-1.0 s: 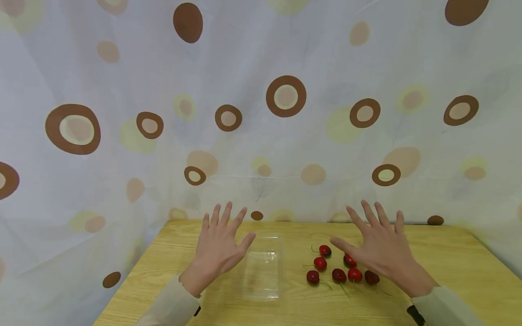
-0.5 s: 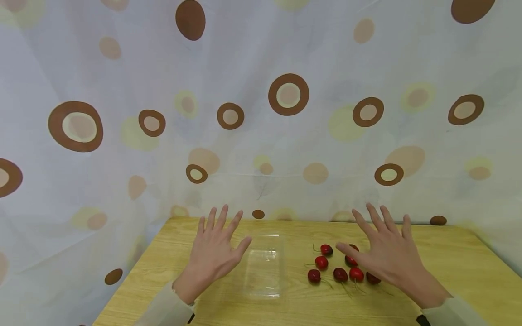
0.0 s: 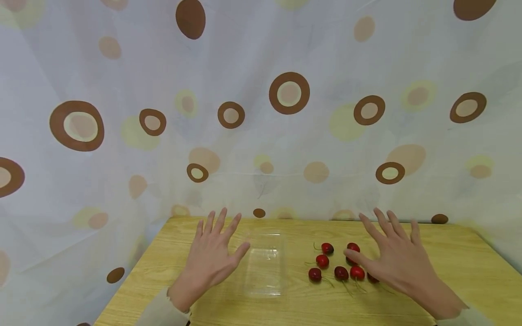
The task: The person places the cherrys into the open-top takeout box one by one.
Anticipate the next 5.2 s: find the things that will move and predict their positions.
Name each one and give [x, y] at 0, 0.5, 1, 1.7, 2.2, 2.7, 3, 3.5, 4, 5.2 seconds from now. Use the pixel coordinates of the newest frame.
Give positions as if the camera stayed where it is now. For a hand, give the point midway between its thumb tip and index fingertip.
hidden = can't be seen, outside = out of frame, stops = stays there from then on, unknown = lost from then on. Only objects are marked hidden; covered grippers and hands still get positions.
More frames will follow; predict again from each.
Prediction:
dark red cherry: [373, 278] [373, 278] [373, 278] [373, 278] [373, 278] [374, 274] [372, 273] [374, 270] [367, 256] [297, 239]
left hand: [252, 227] [250, 238] [252, 261] stops
right hand: [356, 229] [366, 237] [389, 268] [391, 284] [393, 284] [396, 276] [395, 273] [396, 271] [390, 257] [321, 237]

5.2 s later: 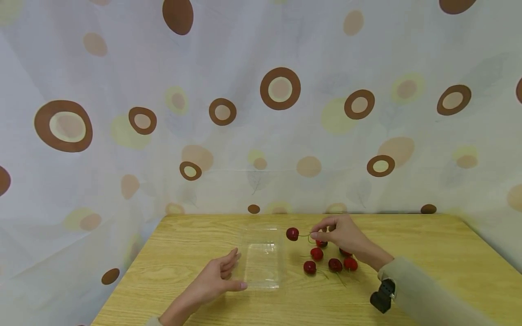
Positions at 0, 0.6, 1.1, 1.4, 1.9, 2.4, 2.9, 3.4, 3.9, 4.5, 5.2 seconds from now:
dark red cherry: [292, 234] [273, 238] [263, 241] [259, 242] [256, 241] [254, 241] [254, 241] [260, 248] stops
right hand: [315, 231] [296, 235] [285, 237] [281, 237] [278, 237] [275, 235] [273, 235] [276, 234] [310, 227] [354, 243] [365, 267]

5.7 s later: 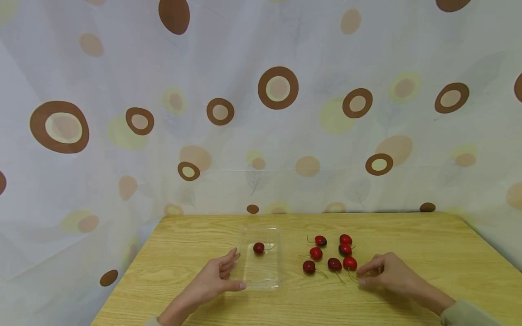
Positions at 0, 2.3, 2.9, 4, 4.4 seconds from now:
bright red cherry: [350, 264] [350, 259] [350, 255] [307, 235] [292, 232]
right hand: [360, 273] [370, 254] [367, 249] [325, 230] [310, 228]

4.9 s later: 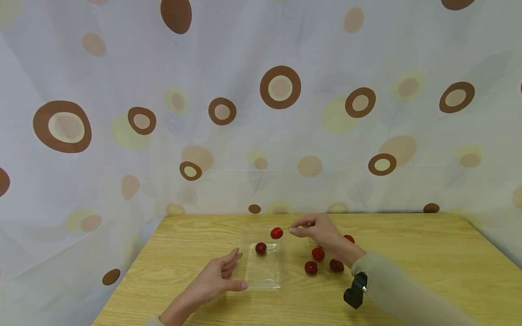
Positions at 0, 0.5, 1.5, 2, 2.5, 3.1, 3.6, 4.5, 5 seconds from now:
bright red cherry: [277, 233] [260, 234] [253, 238] [250, 238] [249, 241] [252, 258] stops
right hand: [295, 227] [279, 227] [269, 230] [266, 231] [264, 233] [297, 227] [342, 234] [360, 244] [359, 256]

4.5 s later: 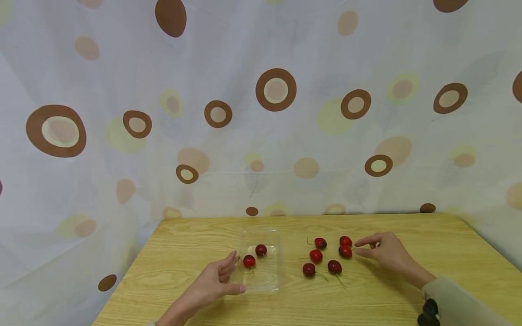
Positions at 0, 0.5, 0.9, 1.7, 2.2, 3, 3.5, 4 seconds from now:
dark red cherry: [334, 267] [334, 267] [334, 267] [334, 267] [336, 269] [333, 268] [327, 262] [313, 253]
right hand: [358, 245] [356, 257] [347, 279] [356, 269] [358, 262] [355, 259] [349, 254] [335, 245]

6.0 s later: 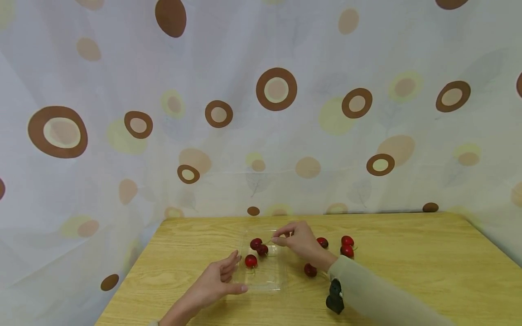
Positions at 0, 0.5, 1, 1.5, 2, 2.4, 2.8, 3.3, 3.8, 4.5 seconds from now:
right hand: [278, 236] [274, 234] [272, 233] [279, 231] [309, 232] [331, 253] [335, 267] [328, 272] stops

